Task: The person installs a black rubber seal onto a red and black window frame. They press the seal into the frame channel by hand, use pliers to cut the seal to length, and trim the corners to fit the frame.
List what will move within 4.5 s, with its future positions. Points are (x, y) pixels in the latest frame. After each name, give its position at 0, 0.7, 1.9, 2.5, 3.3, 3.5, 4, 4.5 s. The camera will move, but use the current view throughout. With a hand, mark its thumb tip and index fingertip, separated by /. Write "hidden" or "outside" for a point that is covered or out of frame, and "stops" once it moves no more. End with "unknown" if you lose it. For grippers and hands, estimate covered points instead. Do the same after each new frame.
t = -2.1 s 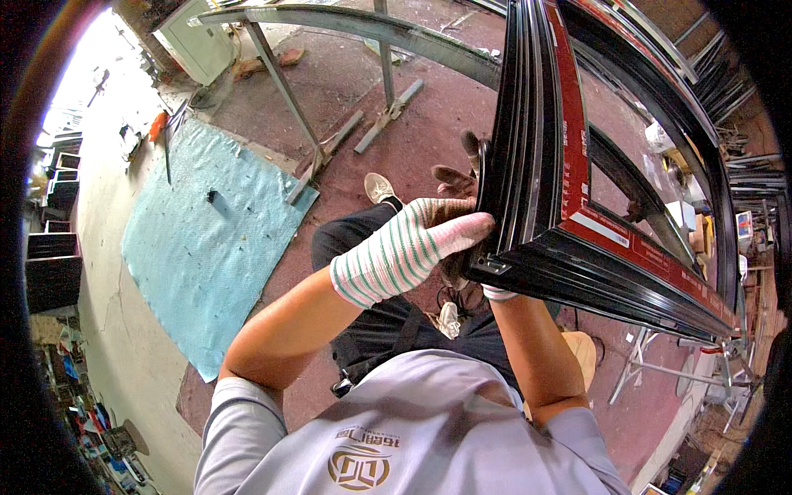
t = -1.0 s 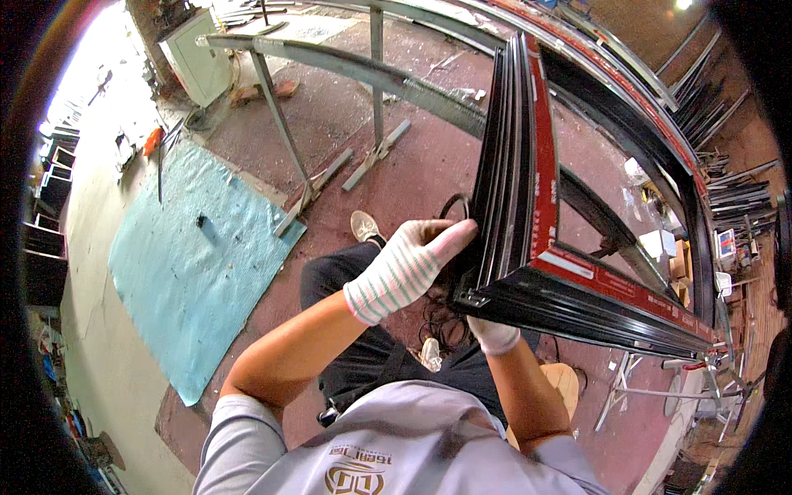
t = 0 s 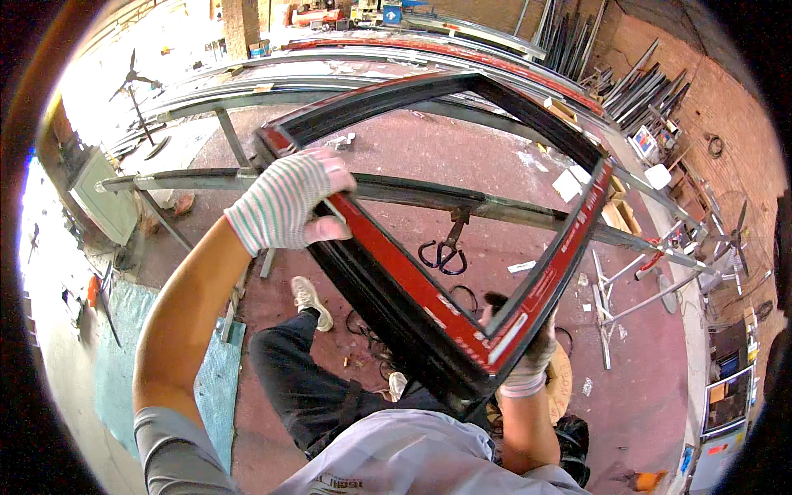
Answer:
red and black window frame: (445, 229) (451, 199) (447, 231) stops
black rubber seal strip: (495, 384) (527, 341) (407, 362) (379, 330) (450, 331) (451, 331) (448, 335) (455, 336)
left hand: (346, 240)/(340, 187) (402, 304)/(366, 246) (301, 380)/(286, 367) (266, 338)/(263, 318) (221, 322)/(212, 288) (226, 321)/(219, 287) stops
right hand: (560, 308)/(524, 283) (554, 327)/(534, 312) (540, 320)/(539, 312) (569, 312)/(554, 311) (584, 304)/(567, 308) (593, 299)/(574, 302) (584, 306)/(568, 310) (562, 305)/(537, 319)

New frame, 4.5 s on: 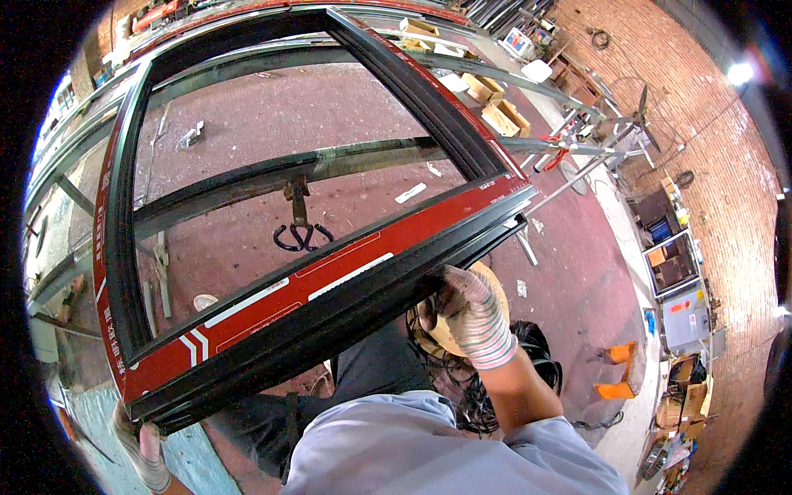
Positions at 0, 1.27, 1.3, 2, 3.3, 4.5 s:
black rubber seal strip: (340, 346) (329, 367) (327, 370) (318, 377) (272, 407) (256, 419)
left hand: (145, 425)/(123, 390) (189, 435)/(176, 399) (190, 437)/(176, 400) (203, 440)/(185, 425) (226, 438)/(210, 428) (216, 446)/(214, 447)
right hand: (459, 261)/(434, 284) (465, 258)/(438, 269) (465, 259)/(437, 270) (429, 289)/(402, 296) (352, 339)/(336, 339) (303, 368)/(288, 363)

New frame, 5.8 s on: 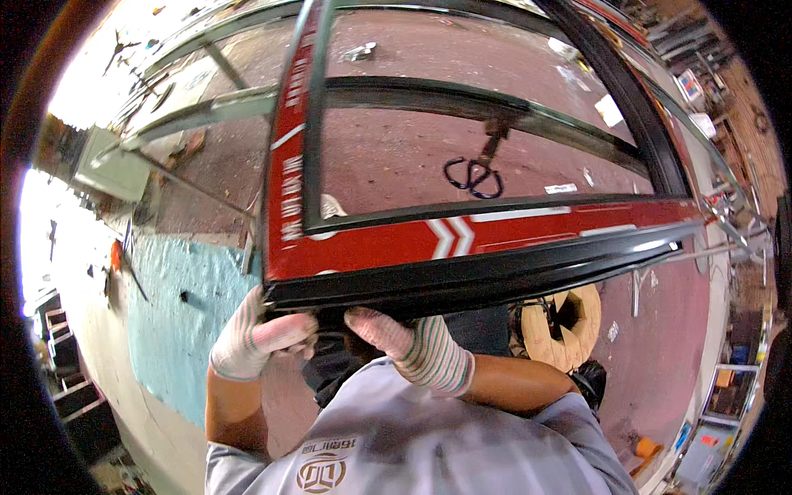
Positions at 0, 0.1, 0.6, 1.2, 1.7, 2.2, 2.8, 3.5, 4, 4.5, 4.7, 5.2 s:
black rubber seal strip: (371, 317) (405, 314) (539, 284) (491, 287) (340, 326) (328, 317) (253, 335) (261, 321) (249, 347) (263, 336) stops
red-handled cutting pliers: (713, 213) (713, 213) (713, 213) (713, 213) (766, 195) hidden (50, 213) (239, 126) (316, 214) (327, 225) (326, 227) (329, 231)
left hand: (308, 317)/(311, 315) (307, 320)/(308, 317) (270, 302)/(282, 295) (272, 306)/(283, 295) (291, 323)/(306, 321) (304, 292)/(324, 307) (207, 313)/(226, 308) (230, 318)/(249, 304) (230, 358)/(235, 334) (250, 348)/(246, 332) (250, 343)/(244, 327) (250, 340)/(248, 326)
right hand: (359, 319)/(353, 286) (425, 300)/(409, 267) (671, 256)/(656, 240) (694, 207)/(693, 207) (756, 185)/(754, 180) unknown

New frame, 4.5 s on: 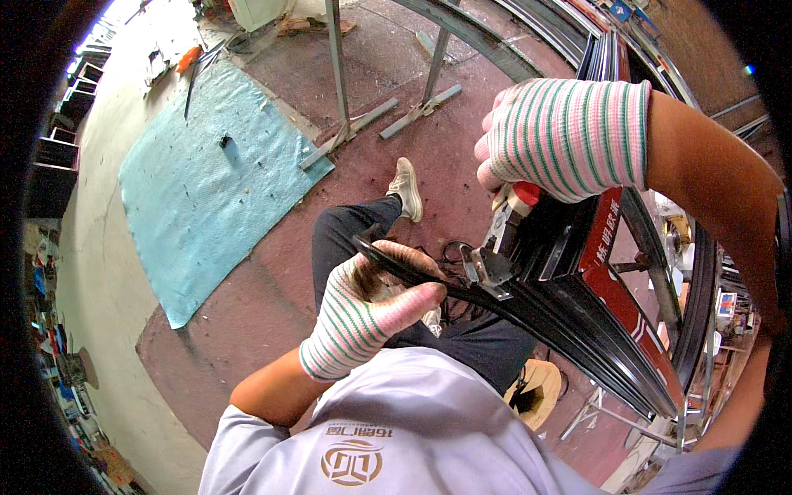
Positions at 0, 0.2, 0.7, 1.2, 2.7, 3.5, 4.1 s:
black rubber seal strip: (452, 288) (453, 285) (454, 285) (450, 292) (442, 279) stops
red-handled cutting pliers: (505, 223) (504, 222) (500, 227) (497, 233) (493, 242) (487, 241) (488, 235)
left hand: (437, 292)/(428, 269) (442, 288)/(432, 264) (451, 288)/(441, 267) (443, 293)/(439, 274) (447, 289)/(438, 267) (446, 286)/(437, 266) (447, 280)/(441, 263)

